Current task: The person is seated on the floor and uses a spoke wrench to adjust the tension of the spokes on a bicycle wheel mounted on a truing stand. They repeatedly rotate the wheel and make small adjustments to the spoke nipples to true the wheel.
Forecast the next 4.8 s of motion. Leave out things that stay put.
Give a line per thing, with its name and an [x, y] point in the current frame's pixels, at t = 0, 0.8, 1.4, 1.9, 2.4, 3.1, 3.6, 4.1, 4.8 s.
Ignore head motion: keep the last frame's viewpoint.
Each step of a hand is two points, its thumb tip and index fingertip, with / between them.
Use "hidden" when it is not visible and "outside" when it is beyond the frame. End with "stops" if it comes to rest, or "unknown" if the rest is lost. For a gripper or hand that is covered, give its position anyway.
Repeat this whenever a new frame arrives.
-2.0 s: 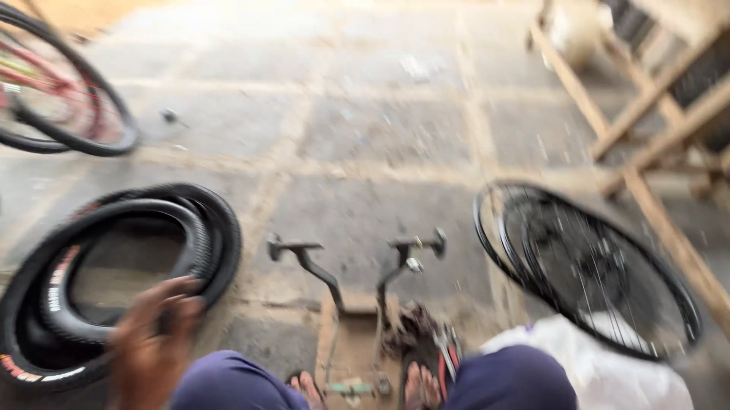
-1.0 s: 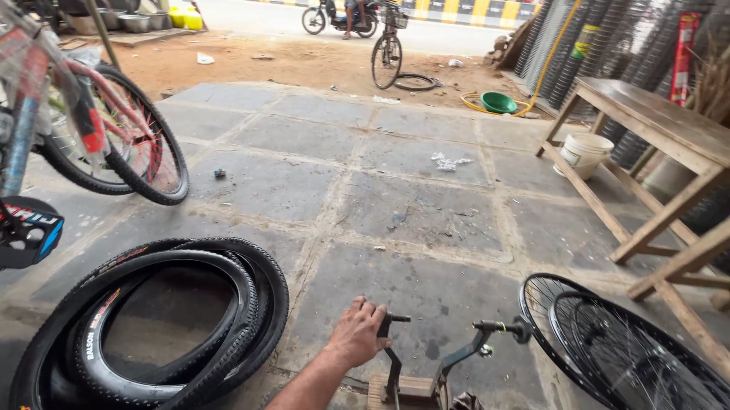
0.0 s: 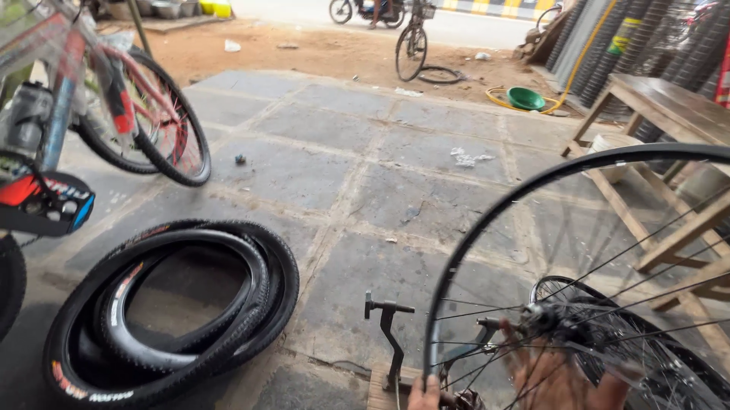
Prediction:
black spoked bicycle wheel: [576, 325] [538, 364] [480, 341] [472, 338] [466, 332] [453, 331] [453, 320] [455, 314] [458, 317]
left hand: [433, 348]/[429, 341] [383, 315]/[372, 301] [374, 323]/[363, 300] [371, 322]/[362, 300] [391, 306]/[372, 282] [444, 329]/[432, 308] [447, 325]/[439, 304] stops
right hand: [639, 350]/[550, 309] [529, 368]/[500, 340] [462, 332]/[458, 328] [459, 328]/[455, 327] [453, 326]/[448, 329] [466, 343]/[461, 341] [529, 351]/[519, 321] [537, 322]/[516, 324] [532, 346]/[522, 323]

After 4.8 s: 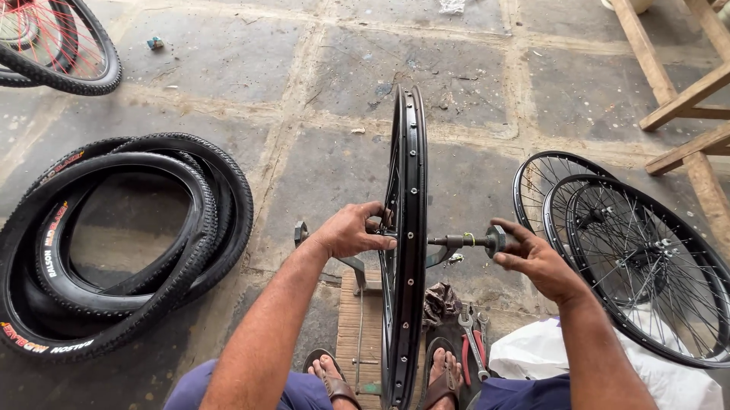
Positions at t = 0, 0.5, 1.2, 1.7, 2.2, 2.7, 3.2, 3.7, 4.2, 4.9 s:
left hand: [397, 247]/[390, 218] [401, 248]/[389, 214] [331, 218]/[322, 212] [325, 219]/[323, 215] [329, 214]/[325, 213] [326, 213]/[326, 213] [326, 210]/[325, 206] [325, 214]/[324, 209] [323, 216]/[321, 216] [324, 211]/[322, 215]
right hand: [498, 252]/[492, 224] [519, 225]/[516, 223] [462, 240]/[485, 244] [462, 223]/[463, 220] [471, 221]/[485, 229] [477, 235]/[473, 232] [477, 215]/[480, 213] [478, 218]/[486, 218] [475, 233]/[487, 236] [478, 229]/[488, 231]

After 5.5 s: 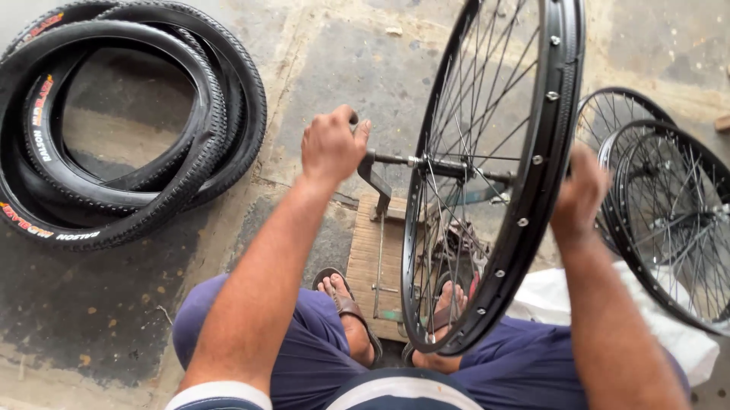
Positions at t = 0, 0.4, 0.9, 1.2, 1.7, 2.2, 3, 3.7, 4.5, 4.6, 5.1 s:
left hand: [365, 127]/[353, 127] [368, 124]/[358, 121] [366, 127]/[359, 124] [362, 111]/[354, 116] [369, 128]/[361, 127] [413, 164]/[385, 146] [418, 162]/[394, 138] [415, 156]/[391, 144] [418, 164]/[391, 137] [414, 153]/[390, 135] [415, 160]/[406, 158]
right hand: [532, 154]/[537, 153] [519, 164]/[525, 160] [545, 156]/[546, 164] [533, 161]/[536, 161] [530, 158]/[542, 163] [469, 191]/[476, 159] [472, 186]/[482, 152] [468, 186]/[483, 161] [475, 188]/[482, 150] [470, 190]/[486, 149] [474, 175]/[474, 168]

